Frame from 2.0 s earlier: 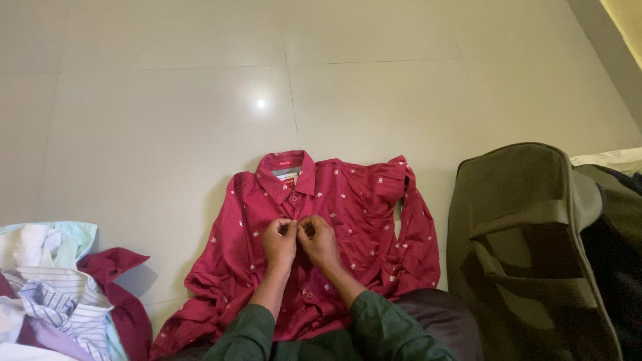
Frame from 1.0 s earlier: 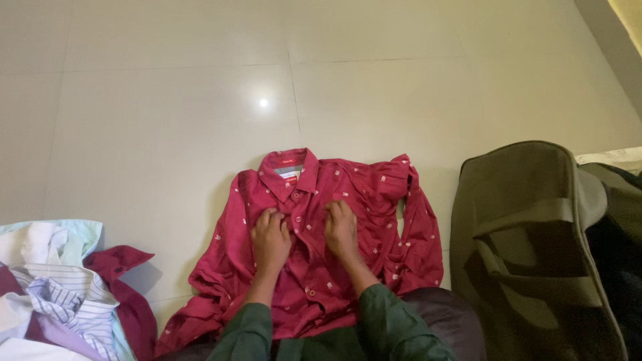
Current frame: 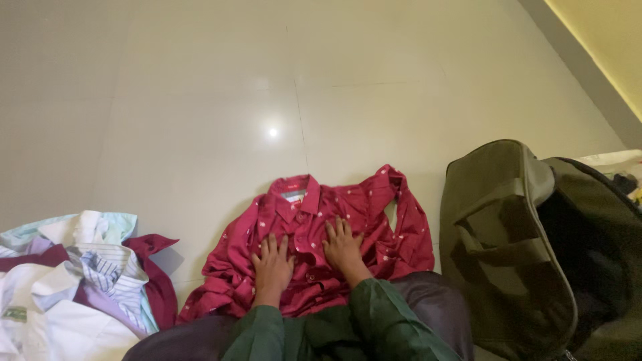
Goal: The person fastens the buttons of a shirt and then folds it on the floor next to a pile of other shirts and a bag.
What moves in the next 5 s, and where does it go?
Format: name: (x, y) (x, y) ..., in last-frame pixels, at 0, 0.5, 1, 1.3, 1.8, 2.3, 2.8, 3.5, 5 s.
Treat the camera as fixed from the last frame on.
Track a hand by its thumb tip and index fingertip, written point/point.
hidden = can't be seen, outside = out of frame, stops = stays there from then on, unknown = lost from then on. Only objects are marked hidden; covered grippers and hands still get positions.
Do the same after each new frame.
red patterned button-up shirt: (309, 261) (310, 270) (308, 266) (312, 257) (308, 217) (298, 33) (305, 262) (289, 58) (307, 166)
left hand: (294, 257)/(284, 234) (288, 250)/(285, 248) (273, 226)/(269, 210) (259, 206)/(254, 207) (210, 118)/(210, 124) (107, 3)/(102, 2) (187, 252)/(186, 244) outside (212, 54)/(209, 47)
right hand: (324, 241)/(329, 221) (330, 227)/(332, 226) (334, 215)/(336, 205) (349, 192)/(348, 186) (398, 128)/(392, 136) unknown

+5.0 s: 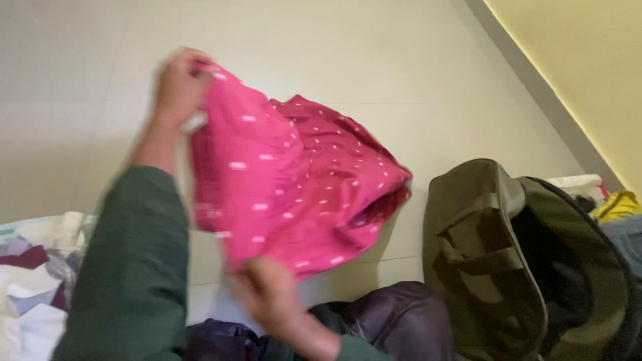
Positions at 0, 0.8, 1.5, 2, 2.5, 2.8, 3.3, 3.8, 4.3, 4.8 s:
red patterned button-up shirt: (296, 180) (239, 207) (234, 211) (239, 208) (252, 212) (250, 215) (248, 216) (254, 212) (280, 211) (287, 206)
left hand: (208, 72)/(206, 65) (273, 321)/(276, 307) (283, 294)/(283, 282) (292, 307)/(290, 311) (291, 359)/outside (247, 268)/(242, 264) (219, 257)/(201, 239) (228, 257)/(208, 239) (226, 258)/(207, 240) (220, 260)/(202, 252)
right hand: (245, 284)/(246, 277) (354, 265)/(358, 263) (367, 242)/(370, 242) (379, 238)/(383, 238) (395, 235)/(402, 233) (382, 229)/(384, 222) (349, 220)/(355, 205) (356, 215)/(365, 201) (382, 219)/(395, 207) (367, 235)/(382, 216)

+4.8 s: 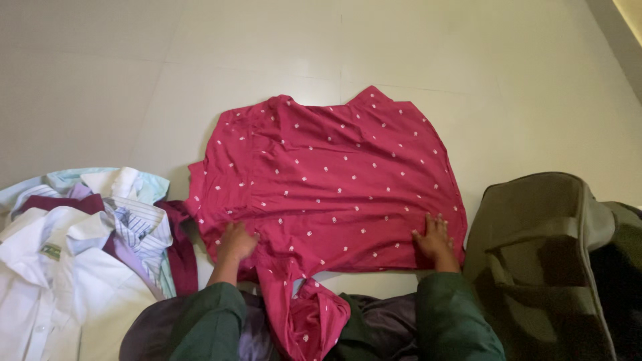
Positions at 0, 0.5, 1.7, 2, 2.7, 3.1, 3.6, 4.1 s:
red patterned button-up shirt: (329, 187) (332, 186) (329, 190) (328, 188) (324, 190) (324, 193) (320, 197) (322, 185)
left hand: (257, 233)/(241, 222) (188, 244)/(186, 245) (296, 301)/(294, 298) (264, 252)/(256, 238) (235, 241)/(229, 233) (230, 220)/(222, 206) (225, 212)/(209, 195) (227, 195)/(211, 177)
right hand: (411, 229)/(430, 210) (411, 250)/(420, 259) (391, 273)/(388, 267) (402, 264)/(404, 258) (420, 237)/(426, 234) (424, 218)/(431, 209) (417, 209)/(424, 196) (417, 193)/(423, 178)

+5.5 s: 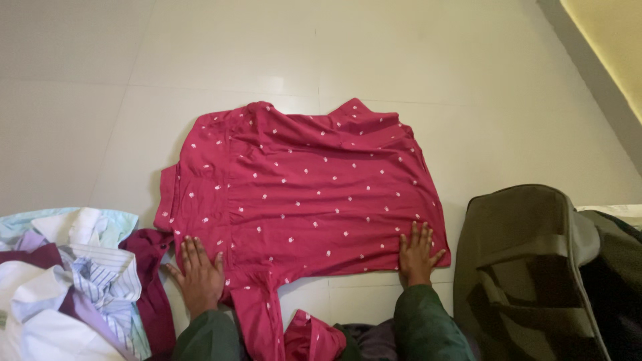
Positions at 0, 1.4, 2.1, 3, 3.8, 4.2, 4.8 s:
right hand: (404, 236)/(416, 222) (441, 245)/(448, 247) (451, 238)/(455, 243) (337, 234)/(333, 221) (332, 236)/(346, 215) (397, 227)/(416, 213) (397, 240)/(400, 239)

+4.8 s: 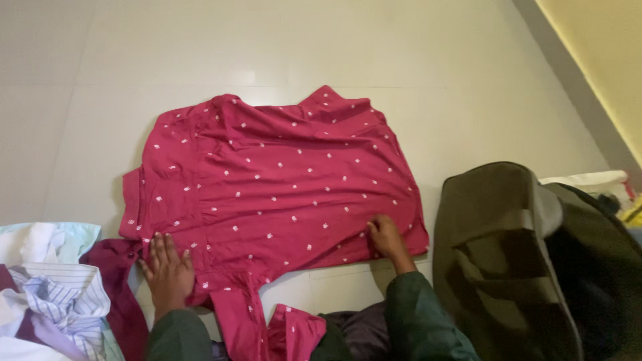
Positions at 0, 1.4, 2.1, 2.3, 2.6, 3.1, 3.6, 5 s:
left hand: (185, 248)/(165, 232) (216, 294)/(215, 294) (235, 310)/(236, 310) (235, 312)/(236, 312) (236, 310)/(235, 310) (232, 319)/(233, 312) (210, 262)/(208, 263) (245, 305)/(229, 300)
right hand: (370, 223)/(373, 222) (420, 229)/(426, 231) (417, 238)/(421, 235) (413, 231)/(415, 230) (419, 229)/(426, 223) (421, 229)/(427, 223) (423, 200)/(427, 195) (383, 231)/(382, 224)

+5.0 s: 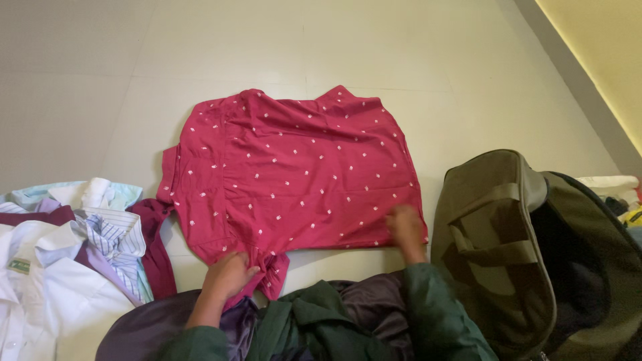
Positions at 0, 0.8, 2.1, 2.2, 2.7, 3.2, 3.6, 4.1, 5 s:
left hand: (257, 270)/(244, 266) (264, 265)/(261, 258) (224, 243)/(199, 231) (224, 239)/(204, 226) (238, 232)/(220, 217) (237, 233)/(219, 217) (231, 225)/(218, 213) stops
right hand: (386, 219)/(386, 213) (290, 314)/(302, 309) (407, 227)/(413, 221) (405, 223)/(410, 217) (343, 217)/(343, 202) (389, 212)/(406, 206) (393, 209)/(410, 204) (270, 222)/(267, 203) (344, 212)/(358, 197)

